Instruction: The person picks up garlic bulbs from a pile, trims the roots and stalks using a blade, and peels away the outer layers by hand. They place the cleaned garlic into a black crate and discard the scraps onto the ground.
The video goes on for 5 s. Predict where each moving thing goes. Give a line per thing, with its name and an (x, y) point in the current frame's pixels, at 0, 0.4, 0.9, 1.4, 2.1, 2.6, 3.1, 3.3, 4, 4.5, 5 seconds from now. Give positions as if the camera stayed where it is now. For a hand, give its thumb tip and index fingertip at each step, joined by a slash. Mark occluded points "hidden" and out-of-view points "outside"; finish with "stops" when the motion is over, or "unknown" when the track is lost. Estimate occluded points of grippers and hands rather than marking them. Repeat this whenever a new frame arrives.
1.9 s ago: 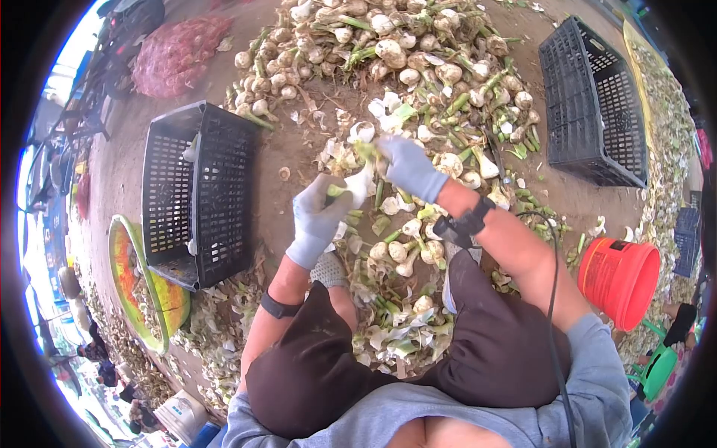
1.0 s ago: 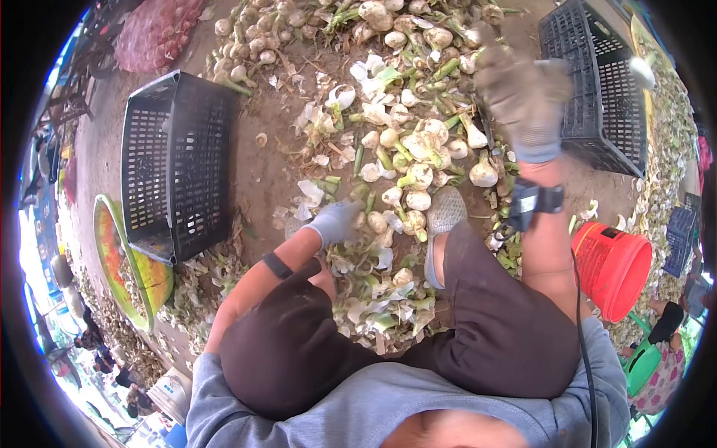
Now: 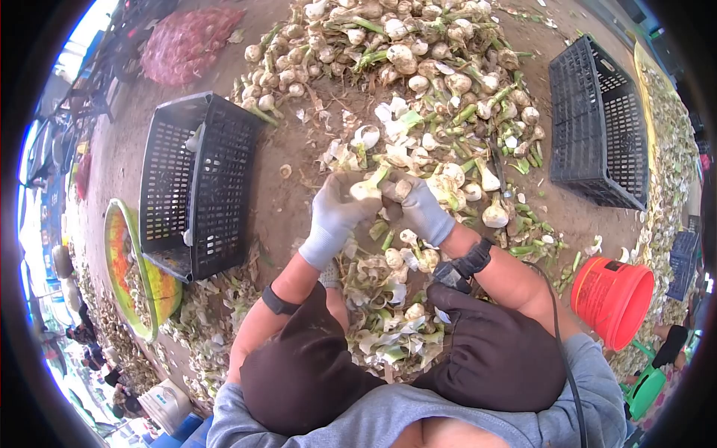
garlic bulb with thin green stalk: (365, 192) (356, 192) (351, 182) (303, 194) (273, 198) (289, 199) (286, 199) (286, 196) (304, 190) (304, 189) (322, 188)
left hand: (374, 198)/(364, 183) (363, 187)/(365, 180) (341, 190)/(337, 178) (303, 199)/(314, 172) (304, 217)/(292, 179) (319, 210)/(301, 182) (310, 215)/(303, 181) (305, 208)/(307, 169) (302, 190)/(318, 177) (302, 189)/(312, 180) (317, 194)/(322, 175)
right hand: (383, 184)/(380, 192) (373, 186)/(366, 186) (365, 193)/(356, 187) (384, 140)/(365, 136) (350, 158)/(345, 152) (313, 204)/(316, 184) (332, 179)/(333, 178) (326, 181)/(322, 185) (323, 210)/(323, 164) (330, 193)/(330, 172) (340, 198)/(339, 177)

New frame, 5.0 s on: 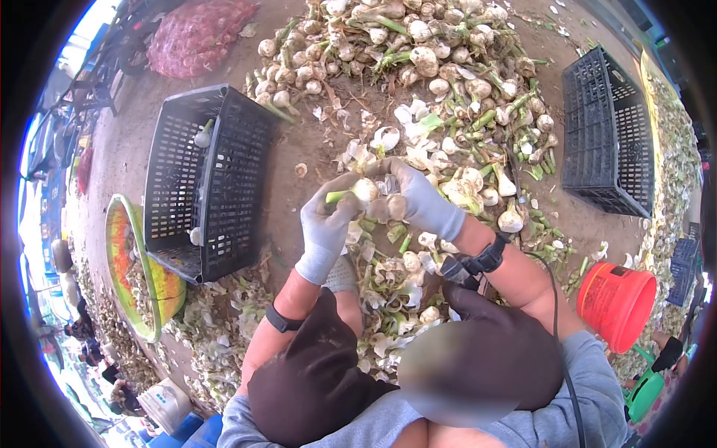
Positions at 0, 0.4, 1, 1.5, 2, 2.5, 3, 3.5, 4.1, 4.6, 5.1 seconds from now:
garlic bulb with thin green stalk: (364, 192) (364, 187) (378, 187) (389, 180) (388, 178) (388, 178) (588, 108) (561, 93) stops
large garlic bulb with thick stalk: (468, 180) (468, 180) (468, 180) (468, 180) (468, 180) (468, 180) (468, 182) (388, 190) (361, 199) (330, 189) (317, 196)
left hand: (347, 196)/(350, 176) (352, 195)/(355, 173) (383, 197)/(386, 172) (412, 193)/(426, 167) (405, 181)/(412, 161) (400, 185)/(404, 171) (378, 190)/(379, 177) (409, 216)/(379, 169) (336, 186)/(372, 188) (326, 201)/(324, 175) (311, 195)/(286, 166)
right hand: (372, 201)/(370, 179) (385, 190)/(383, 174) (422, 186)/(414, 168) (432, 194)/(431, 170) (449, 173)/(440, 168) (423, 199)/(440, 147) (476, 212)/(470, 192) (416, 181)/(403, 187) (391, 200)/(391, 175) (351, 203)/(343, 196) (318, 181)/(316, 174)

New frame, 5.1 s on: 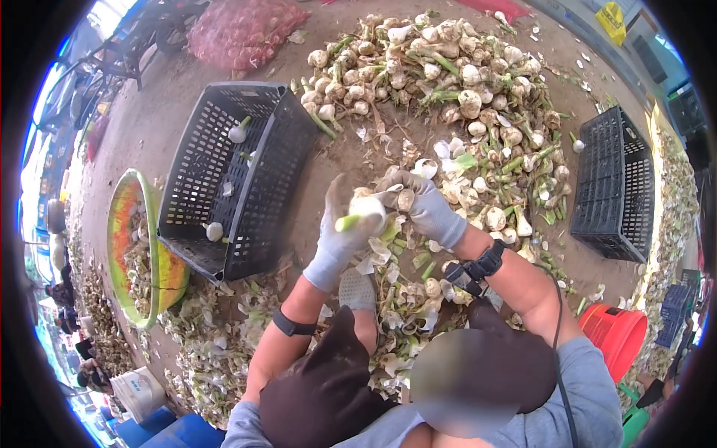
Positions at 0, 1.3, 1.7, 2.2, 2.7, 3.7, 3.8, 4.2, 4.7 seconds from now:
large garlic bulb with thick stalk: (367, 213) (214, 174) (229, 221) stops
small garlic bulb with green stalk: hidden hidden (463, 235) (447, 211) (446, 222) (424, 221) (426, 215) (422, 219) (429, 218)
left hand: (374, 211)/(346, 179) (238, 204)/(243, 165) (396, 229)/(403, 222) (458, 233)/(446, 190) (457, 237)/(437, 212) (413, 216)/(413, 209) (412, 217)/(412, 211) (415, 227)/(412, 217) (403, 229)/(413, 214)
right hand: (386, 199)/(378, 192) (449, 178)/(454, 150) (469, 227)/(462, 205) (463, 208)/(446, 219) (462, 214)/(454, 218) (446, 211)/(438, 208) (457, 194)/(452, 185) (431, 224)/(426, 192) (469, 193)/(469, 184)

